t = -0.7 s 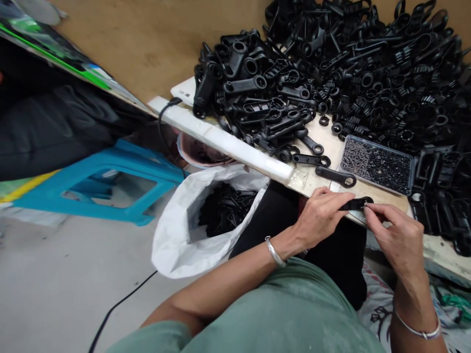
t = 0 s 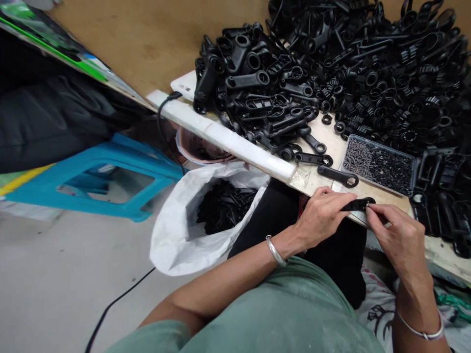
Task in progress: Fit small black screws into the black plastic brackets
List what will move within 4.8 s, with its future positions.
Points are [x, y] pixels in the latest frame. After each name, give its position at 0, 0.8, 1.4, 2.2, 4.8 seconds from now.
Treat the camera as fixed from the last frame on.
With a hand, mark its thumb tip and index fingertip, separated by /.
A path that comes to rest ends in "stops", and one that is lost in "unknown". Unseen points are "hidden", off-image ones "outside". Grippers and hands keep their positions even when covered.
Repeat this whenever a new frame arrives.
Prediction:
left hand: [350, 208]/[356, 199] [353, 209]/[358, 199] [351, 209]/[358, 202] [352, 208]/[358, 203] [334, 174]/[334, 181]
right hand: [370, 210]/[367, 210] [369, 208]/[364, 209] [369, 205]/[366, 211] [372, 207]/[372, 201] unknown

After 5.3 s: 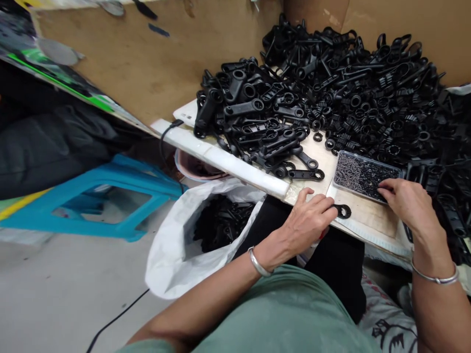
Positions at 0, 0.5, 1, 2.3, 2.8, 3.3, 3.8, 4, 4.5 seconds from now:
small black screw: hidden hidden hidden [365, 198] [360, 200] [361, 201] [360, 199] [359, 199] [351, 205]
left hand: [330, 210]/[330, 216] [338, 183]/[336, 188] [351, 168]/[348, 181] [363, 201]/[360, 191] [361, 203]/[359, 196] [360, 201]/[363, 200] [354, 202]/[364, 198] [354, 203]/[364, 195] [345, 206]/[355, 202]
right hand: [380, 189]/[378, 187] [376, 188]/[375, 186] [375, 187]/[374, 189] [368, 203]/[375, 200] [359, 204]/[362, 201] [360, 203]/[359, 202] [359, 205]/[358, 202] [357, 207]/[356, 202] [351, 209]/[345, 209]

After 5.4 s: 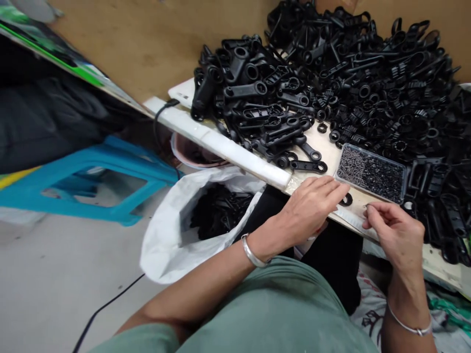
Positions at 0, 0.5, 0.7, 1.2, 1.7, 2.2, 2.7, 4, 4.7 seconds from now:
small black screw: [366, 207] [356, 212] [353, 210] [356, 210] hidden hidden hidden [358, 216] [363, 222]
left hand: [338, 202]/[347, 195] [335, 209]/[343, 208] [335, 208]/[342, 208] [334, 208]/[340, 208] [335, 210]/[342, 209] [335, 210]/[341, 211] [334, 211]/[340, 212] [319, 180]/[318, 183] [353, 234]/[353, 237]
right hand: [366, 207]/[364, 208] [359, 215]/[356, 217] [354, 213]/[352, 214] [359, 213]/[357, 215] [347, 212]/[347, 215] [345, 210]/[346, 217] [346, 207]/[348, 221] [361, 220]/[357, 219] [352, 234]/[342, 234]

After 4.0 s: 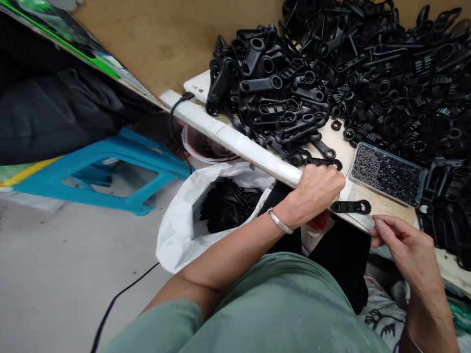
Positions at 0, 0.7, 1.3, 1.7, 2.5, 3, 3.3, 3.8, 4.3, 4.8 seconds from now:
black plastic bracket: [350, 207] [350, 207] [361, 201] [356, 197] [340, 188] [342, 190] [342, 190] [342, 190] [342, 190] [345, 188]
small black screw: [372, 218] [378, 224] [384, 231] [385, 231] [380, 229] [383, 232] [379, 228] [374, 227] [370, 226] [370, 222]
left hand: [333, 179]/[330, 182] [372, 237]/[371, 240] [354, 208]/[355, 207] [352, 209]/[352, 211] [358, 212]/[351, 216] [372, 218]/[378, 220] [374, 227]/[379, 220] [373, 230]/[377, 220] [368, 228]/[370, 220] [335, 193]/[342, 186]
right hand: [376, 221]/[370, 220] [369, 237]/[357, 236] [387, 231]/[382, 230] [386, 233]/[383, 231] [383, 234]/[380, 229] [386, 237]/[384, 231] [377, 233]/[380, 227] [373, 233]/[373, 229] [370, 232]/[368, 228] [372, 226]/[369, 225]

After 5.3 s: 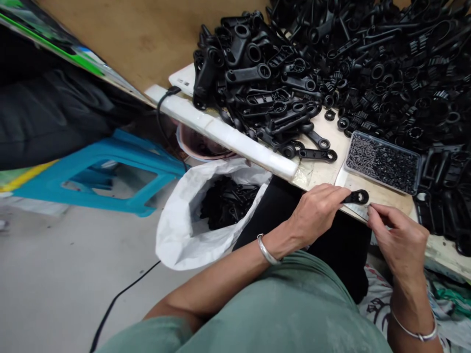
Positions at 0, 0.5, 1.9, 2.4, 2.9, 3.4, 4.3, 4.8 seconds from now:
small black screw: [369, 205] [359, 197] hidden hidden hidden hidden hidden hidden
left hand: [342, 200]/[350, 197] [340, 199]/[348, 198] [342, 200]/[344, 207] [340, 201]/[346, 206] [348, 208]/[356, 209] [346, 212]/[356, 213] [317, 163]/[329, 161] [323, 153]/[327, 160]
right hand: [371, 208]/[367, 209] [361, 200]/[358, 202] [358, 198]/[360, 211] [358, 198]/[358, 202] [363, 200]/[373, 187] [359, 200]/[368, 189] outside outside

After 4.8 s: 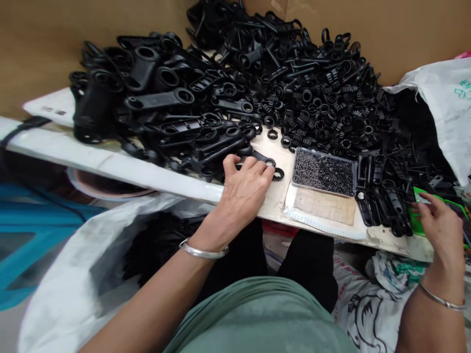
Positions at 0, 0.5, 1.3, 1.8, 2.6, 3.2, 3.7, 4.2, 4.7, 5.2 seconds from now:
black plastic bracket: [266, 173] [298, 206] [294, 212] [290, 213] [290, 213] [290, 213] hidden hidden hidden hidden
small black screw: hidden hidden hidden hidden hidden [318, 196] [314, 198] [321, 202] [316, 207] [314, 207]
left hand: [267, 173]/[274, 179] [295, 213]/[301, 199] [295, 215]/[298, 209] [298, 184]/[297, 190] [306, 169]/[313, 176] [314, 201]/[313, 195] [312, 204]/[314, 198] [313, 208]/[313, 202] [315, 214]/[315, 207] [314, 213]/[312, 206]

